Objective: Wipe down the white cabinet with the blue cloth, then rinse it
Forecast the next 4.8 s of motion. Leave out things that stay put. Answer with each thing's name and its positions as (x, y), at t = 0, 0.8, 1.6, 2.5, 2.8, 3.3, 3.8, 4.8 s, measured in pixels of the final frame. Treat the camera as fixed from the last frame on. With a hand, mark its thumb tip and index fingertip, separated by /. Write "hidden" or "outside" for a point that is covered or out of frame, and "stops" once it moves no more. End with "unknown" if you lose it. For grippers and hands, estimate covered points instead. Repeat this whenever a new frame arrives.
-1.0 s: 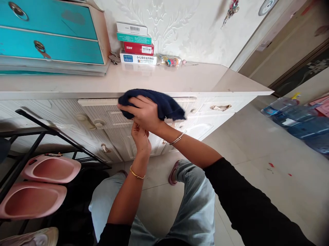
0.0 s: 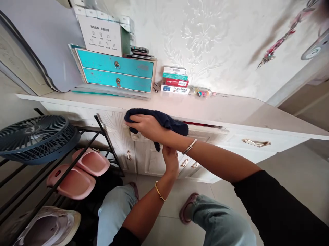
dark blue cloth: (158, 120) (158, 121) (165, 122) (157, 123) (178, 125) (151, 121) (199, 129) (176, 123)
wide white drawer with gold handle: (172, 139) hidden (178, 144) (175, 141) (175, 141) (170, 141) (171, 139) (175, 138)
right hand: (136, 123)/(125, 123) (137, 125)/(125, 126) (154, 128)/(137, 127) (146, 125)/(128, 125) (173, 130)/(154, 129) (131, 126)/(124, 128) (192, 131)/(175, 129) (164, 129)/(155, 124)

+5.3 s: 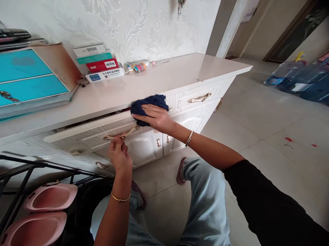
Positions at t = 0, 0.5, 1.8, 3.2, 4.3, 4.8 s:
dark blue cloth: (148, 107) (152, 110) (107, 124) (167, 124) (129, 144) (126, 145)
left hand: (119, 134)/(121, 140) (117, 137)/(123, 140) (117, 139)/(121, 145) (116, 132)/(122, 137) (118, 133)/(121, 140) (115, 134)/(111, 145)
right hand: (144, 116)/(132, 116) (159, 110)/(144, 105) (106, 126)/(99, 124) (169, 123)/(165, 113) (138, 134)/(134, 134) (133, 136)/(126, 138)

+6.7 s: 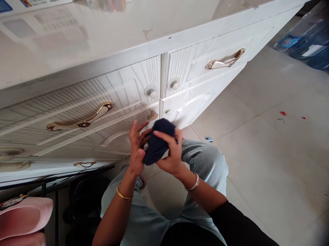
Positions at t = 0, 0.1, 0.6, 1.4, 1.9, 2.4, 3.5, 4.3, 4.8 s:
dark blue cloth: (158, 140) (170, 143) (150, 124) (143, 118) (153, 121) (145, 120) (140, 123) (135, 124) (133, 121)
left hand: (140, 151)/(135, 122) (172, 167)/(158, 121) (142, 126)/(146, 119) (146, 130)/(142, 121) (157, 136)/(156, 124) (150, 141)/(147, 135) (142, 148)/(144, 144) (133, 143)/(131, 154) (136, 144)/(135, 151)
right hand: (151, 150)/(153, 133) (165, 138)/(169, 128) (161, 116)/(164, 109) (152, 105)/(154, 110) (161, 110)/(161, 111) (147, 119)/(146, 102) (140, 123)/(131, 107) (141, 115)/(141, 121) (139, 108)/(140, 118)

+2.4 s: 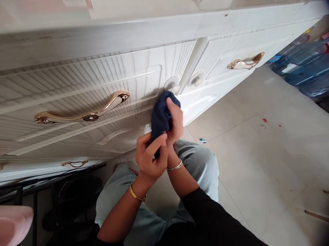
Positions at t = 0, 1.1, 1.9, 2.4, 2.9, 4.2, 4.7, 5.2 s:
dark blue cloth: (161, 118) (151, 121) (146, 121) (146, 117) (147, 115) (139, 117) stops
left hand: (163, 142)/(165, 135) (151, 149)/(155, 144) (145, 143)/(144, 157) (148, 144)/(147, 153) (147, 144)/(147, 150) (142, 146)/(144, 152) (146, 147)/(148, 151) (145, 144)/(146, 148)
right hand: (162, 116)/(164, 96) (149, 121)/(143, 100) (152, 111)/(153, 118) (152, 103)/(153, 114) (152, 104)/(155, 113) (142, 100)/(147, 104) (144, 99)/(150, 101) (141, 100)/(147, 102)

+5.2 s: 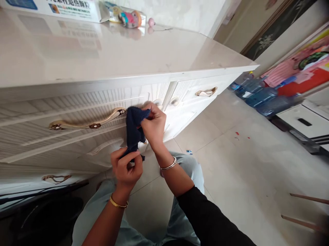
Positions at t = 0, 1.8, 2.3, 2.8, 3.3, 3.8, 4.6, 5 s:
dark blue cloth: (135, 126) (213, 102) (212, 99) (199, 104) (202, 114) (172, 121) (150, 134) (136, 135)
left hand: (137, 149)/(138, 152) (201, 111)/(211, 110) (206, 112)/(213, 110) (191, 117)/(198, 116) (187, 134)/(196, 131) (167, 142)/(174, 141) (136, 143)/(135, 138) (119, 146)/(114, 135)

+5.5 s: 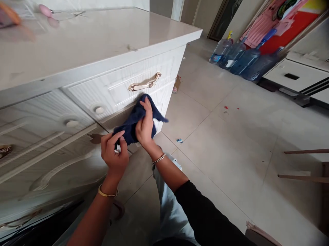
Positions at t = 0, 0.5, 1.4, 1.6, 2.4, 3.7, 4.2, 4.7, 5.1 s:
dark blue cloth: (138, 121) (157, 104) (142, 116) (160, 103) (115, 122) (167, 87) (131, 107) (152, 94) (104, 118)
left hand: (121, 139)/(122, 133) (145, 125)/(147, 120) (146, 130)/(152, 125) (152, 123)/(156, 117) (120, 140)/(122, 132) (174, 114)/(184, 105) (152, 128)/(160, 120) (160, 126)/(169, 119) (132, 143)/(137, 137)
right hand: (142, 116)/(140, 102) (166, 90)/(156, 85) (144, 103)/(134, 103) (167, 90)/(161, 85) (118, 124)/(106, 115) (163, 76)/(161, 69) (122, 98)/(114, 95) (152, 77)/(148, 73) unknown

